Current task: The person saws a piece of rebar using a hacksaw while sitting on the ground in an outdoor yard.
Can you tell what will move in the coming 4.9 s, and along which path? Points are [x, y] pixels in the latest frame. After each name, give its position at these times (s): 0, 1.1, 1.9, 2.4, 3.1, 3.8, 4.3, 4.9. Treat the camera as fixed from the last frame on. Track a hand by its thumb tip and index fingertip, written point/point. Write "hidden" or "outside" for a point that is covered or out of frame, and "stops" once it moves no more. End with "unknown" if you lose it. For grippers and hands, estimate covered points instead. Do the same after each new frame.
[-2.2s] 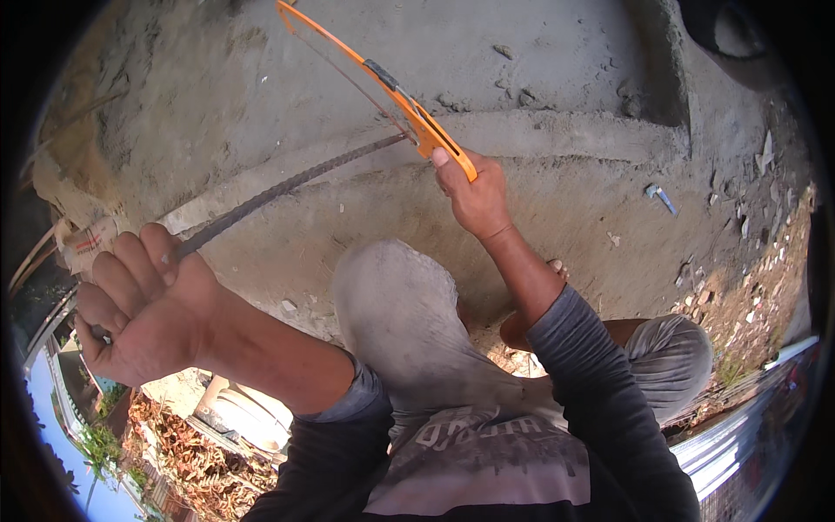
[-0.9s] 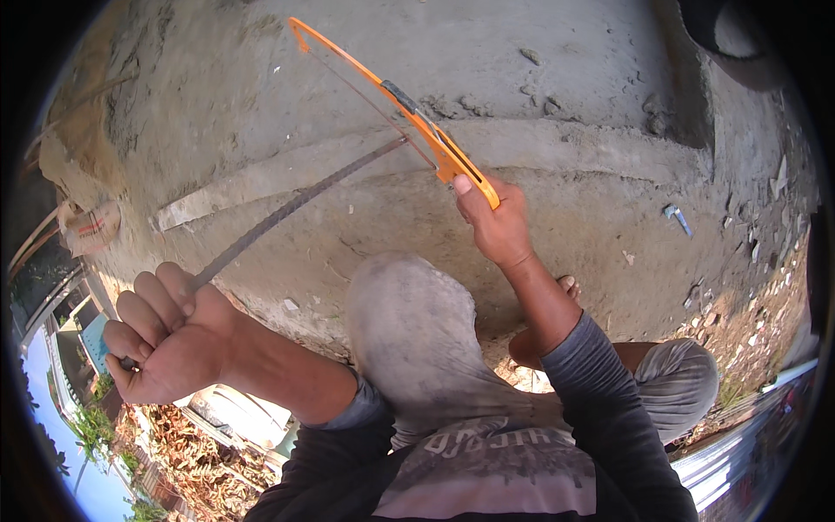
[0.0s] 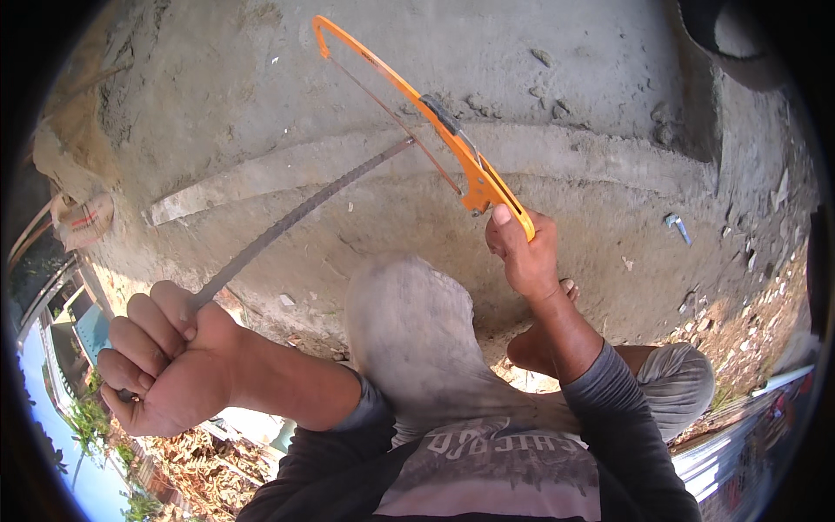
orange hacksaw: [436, 117] [429, 132] [446, 154] [463, 172] [445, 141] [448, 165] [473, 174] [405, 106]
steel rebar rod: [284, 224] [271, 234] [279, 226] [287, 236] [281, 240] [286, 231] stops
left hand: [105, 382]/[152, 383] [109, 388]/[157, 391] [115, 383]/[160, 390] [114, 396]/[162, 402] [119, 411]/[172, 417] [123, 410]/[172, 418] [126, 414]/[175, 418] [125, 405]/[177, 416]
right hand: [486, 193]/[485, 227] [482, 219]/[483, 243] [501, 246]/[503, 264] [514, 262]/[511, 269] [511, 238]/[489, 218] [522, 266]/[499, 240] [534, 274]/[512, 243] [495, 214]/[477, 192]

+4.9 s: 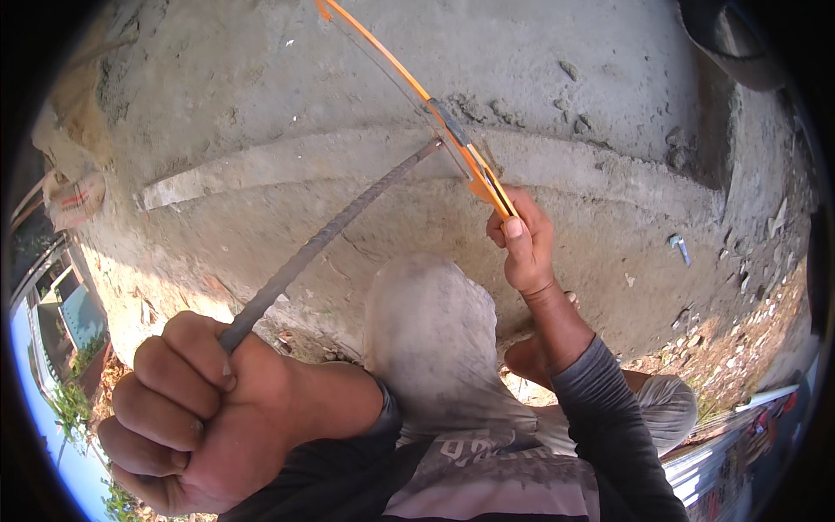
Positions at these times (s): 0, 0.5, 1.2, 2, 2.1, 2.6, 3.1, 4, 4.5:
orange hacksaw: [431, 104] [440, 131] [446, 115] [465, 120] [463, 122] [455, 120] [473, 140] [436, 97] [428, 89]
steel rebar rod: [313, 247] [296, 270] [315, 198] [265, 224] [271, 215] [276, 173] [242, 205] [239, 224] [240, 243]
left hand: [127, 460]/[188, 463] [114, 386]/[186, 398] [191, 214]/[311, 205] [130, 354]/[175, 300] [130, 346]/[175, 290] [121, 292]/[161, 247] [84, 355]/[147, 259] [93, 370]/[161, 260] [112, 374]/[169, 295]
right hand: [520, 227]/[495, 201] [517, 252]/[501, 218] [522, 219]/[508, 202] [525, 230]/[511, 232] [515, 230]/[506, 204] [512, 232]/[496, 213] [539, 270]/[517, 285] [518, 207]/[502, 235] [495, 185]/[494, 216]

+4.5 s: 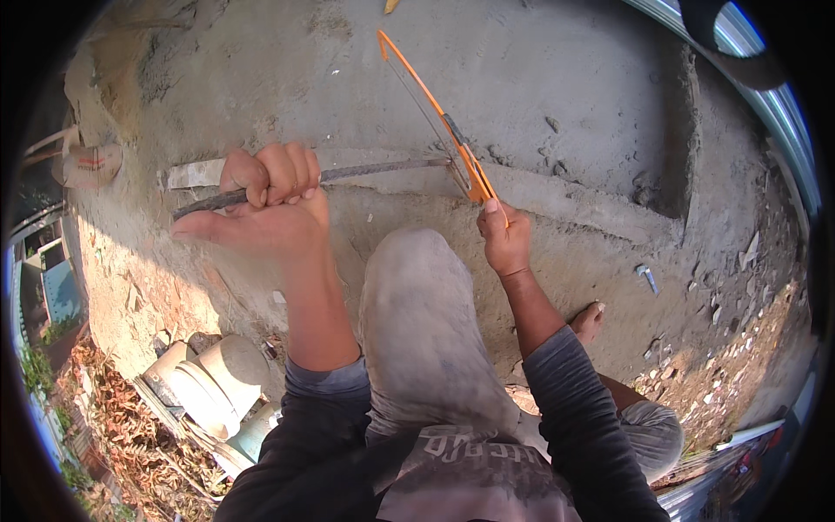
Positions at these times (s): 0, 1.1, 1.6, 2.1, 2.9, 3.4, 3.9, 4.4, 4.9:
orange hacksaw: [449, 125] [406, 150] [419, 178] [405, 182] [419, 190] [403, 155] [418, 187] [439, 220] [430, 195]
steel rebar rod: [329, 175] [401, 187] [315, 221] [311, 237] [303, 247] [396, 196] stops
left hand: [168, 243]/[252, 200] [398, 190]/[384, 188] [400, 199]/[385, 197] [384, 202]/[374, 197] [387, 200]/[370, 201] [391, 205]/[370, 218] stops
right hand: [490, 199]/[487, 227] [452, 223]/[461, 193] [466, 260]/[475, 221] [453, 260]/[463, 212] [465, 271]/[474, 227] [452, 236]/[460, 197] [466, 268]/[473, 228] [492, 288]/[493, 255] [482, 270]/[486, 228]

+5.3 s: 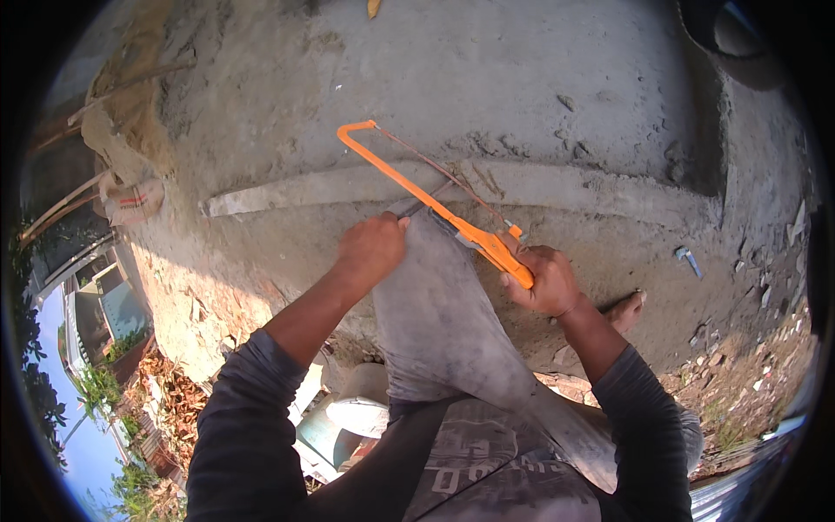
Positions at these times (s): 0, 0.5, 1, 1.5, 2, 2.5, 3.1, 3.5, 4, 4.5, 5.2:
orange hacksaw: [438, 209] [442, 211] [472, 169] [470, 167] [448, 126] [437, 143] [433, 147] [440, 140] [449, 128] [439, 125] [610, 145]
steel rebar rod: [408, 211] [398, 216] [278, 222] [274, 234] [277, 230] [276, 225] [264, 232] [264, 227] [289, 203] [278, 188] [215, 421]
left hand: [401, 224]/[385, 232] [395, 229]/[377, 219] [168, 244]/[244, 221] [178, 264]/[219, 267] [177, 274]/[227, 273] [182, 257]/[227, 258] [177, 260]/[224, 262] [178, 258]/[219, 260] [185, 231]/[210, 238] [186, 194]/[212, 207] outside
right hand: [499, 278]/[502, 240] [505, 291]/[510, 259] [531, 245]/[526, 246] [509, 243]/[509, 271] [496, 219]/[494, 231] [497, 221]/[498, 236] [482, 229]/[484, 247] [496, 218]/[493, 242] [503, 207]/[498, 235] [493, 195]/[486, 221] [644, 263]/[627, 277]

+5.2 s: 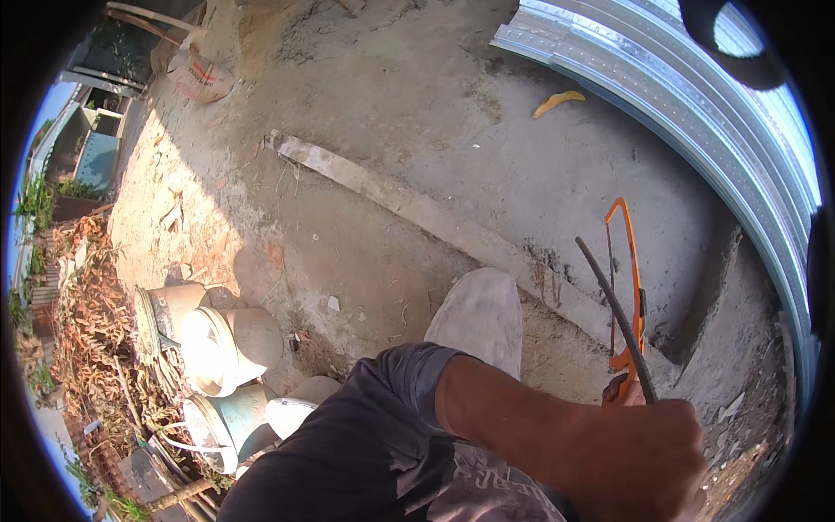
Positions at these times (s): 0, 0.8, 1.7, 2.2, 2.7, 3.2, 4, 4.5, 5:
orange hacksaw: [637, 298] [608, 310] [603, 310] [557, 280] [548, 280] [572, 275] [558, 271] [551, 269] [540, 274]
steel rebar rod: [624, 326] outside [489, 212] [499, 231] [493, 223] [486, 211] [492, 215] stops
left hand: [658, 521]/[637, 486] outside [464, 165]/[477, 175] [476, 184]/[486, 190] [466, 183]/[487, 188] [475, 184]/[489, 195] [477, 184]/[493, 195] [479, 188]/[483, 193] [480, 187]/[485, 189]
right hand: [632, 372]/[613, 381] [596, 356]/[582, 370] [591, 365]/[579, 377] [555, 349]/[549, 346] [543, 348]/[536, 354] [571, 340]/[562, 347] [552, 339]/[546, 343] [549, 337]/[543, 347] [543, 345]/[546, 335]

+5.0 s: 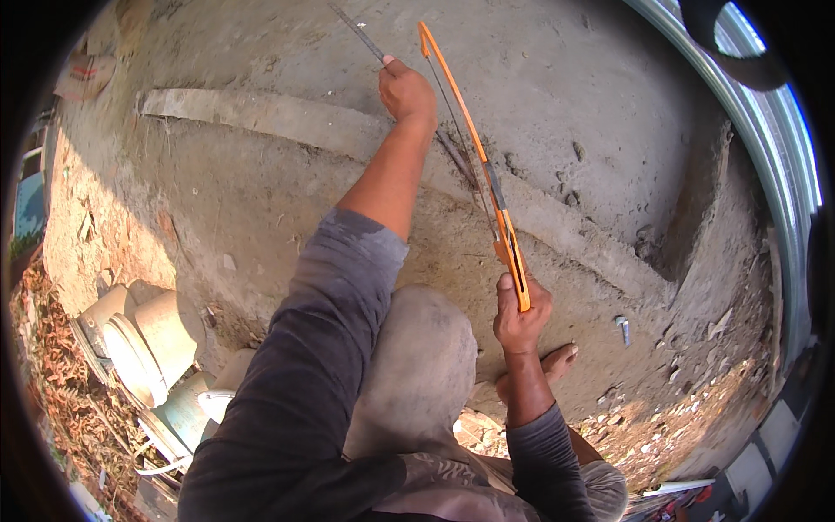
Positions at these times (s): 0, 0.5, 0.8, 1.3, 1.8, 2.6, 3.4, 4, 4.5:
orange hacksaw: [488, 170] [505, 173] [503, 192] [492, 172] [490, 178] [493, 193] [470, 190] [463, 168] [476, 163]
left hand: [385, 58]/[398, 65] [387, 58]/[401, 65] [385, 59]/[403, 67] [389, 59]/[406, 70] [388, 60]/[405, 69] [387, 62]/[403, 69] [397, 56]/[411, 77] [390, 60]/[405, 74] [386, 61]/[398, 70]
right hand: [501, 277]/[506, 261] [514, 285]/[508, 297] [510, 288]/[505, 308] [511, 285]/[516, 274] [512, 284]/[515, 287] [510, 293]/[520, 261] [499, 292]/[513, 253] [496, 280]/[509, 246] [506, 260]/[511, 232]

